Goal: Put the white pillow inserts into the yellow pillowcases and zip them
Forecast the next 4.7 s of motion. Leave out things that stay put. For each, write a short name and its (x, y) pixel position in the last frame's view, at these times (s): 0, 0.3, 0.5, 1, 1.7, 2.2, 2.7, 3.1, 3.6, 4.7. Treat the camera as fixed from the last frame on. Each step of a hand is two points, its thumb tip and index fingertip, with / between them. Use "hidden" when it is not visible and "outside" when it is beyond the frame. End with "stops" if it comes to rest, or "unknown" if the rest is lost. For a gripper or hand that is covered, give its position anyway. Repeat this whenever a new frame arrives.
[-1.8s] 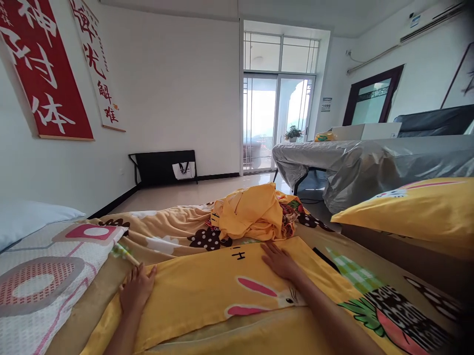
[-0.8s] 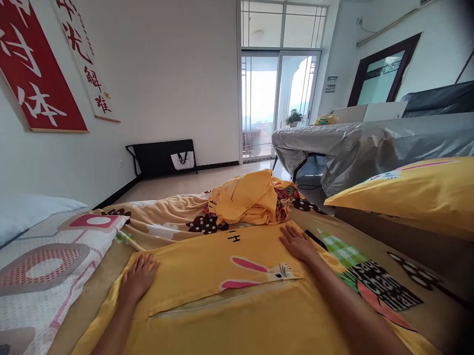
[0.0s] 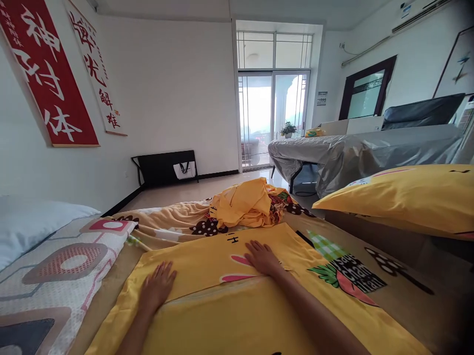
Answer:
yellow rabbit-print pillowcase: (222, 294) (222, 294) (222, 294) (222, 294) (222, 294) (222, 294) (222, 294) (232, 293) (227, 299) (237, 299)
left hand: (172, 275)/(170, 264) (143, 288)/(143, 276) (143, 287)/(144, 276) (173, 297)/(177, 281) (149, 332)/(157, 307) unknown
right hand: (246, 254)/(246, 244) (278, 251)/(277, 243) (281, 248)/(279, 244) (274, 279)/(267, 264) (315, 283)/(310, 268) (304, 347)/(284, 315) (285, 324)/(277, 318) (227, 299)/(223, 291) (233, 315)/(234, 320) (229, 324)/(233, 328)

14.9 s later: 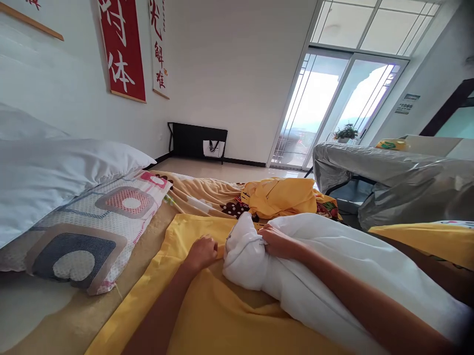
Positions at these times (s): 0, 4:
yellow rabbit-print pillowcase: (207, 301) (225, 321)
left hand: (216, 255)/(218, 261) (239, 301)/(240, 302)

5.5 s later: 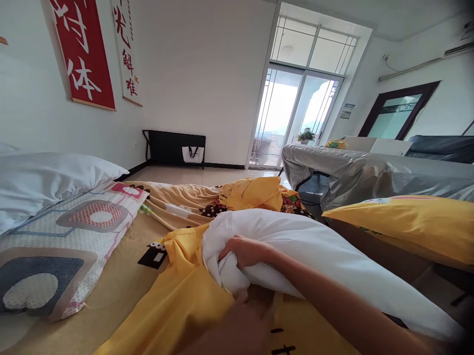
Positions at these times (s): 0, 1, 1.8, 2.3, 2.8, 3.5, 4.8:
yellow rabbit-print pillowcase: hidden (237, 322) outside (242, 351) (223, 338) (227, 282) (201, 264)
white pillow insert: (311, 258) (363, 277) (425, 310) (361, 288) (342, 282) (352, 294) (304, 269)
right hand: (238, 267)/(219, 270) (253, 304)/(234, 284) (288, 268)/(264, 267) (261, 315)/(260, 316) (263, 303)/(257, 310) (249, 265)/(238, 266) (224, 257)/(220, 257)

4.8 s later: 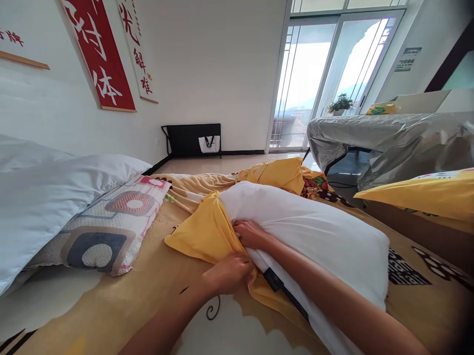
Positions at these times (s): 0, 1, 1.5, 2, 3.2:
yellow rabbit-print pillowcase: (215, 242) (221, 239) (224, 246) (218, 244) (217, 247)
white pillow insert: (311, 247) (257, 228) stops
left hand: (251, 276)/(248, 282) (201, 229)/(201, 225) (181, 223)/(180, 218) (178, 222)/(175, 217) (185, 225)/(184, 220)
right hand: (238, 237)/(235, 238) (228, 225)/(232, 225) (251, 234)/(250, 231) (188, 215)/(186, 217) (191, 217)/(189, 218)

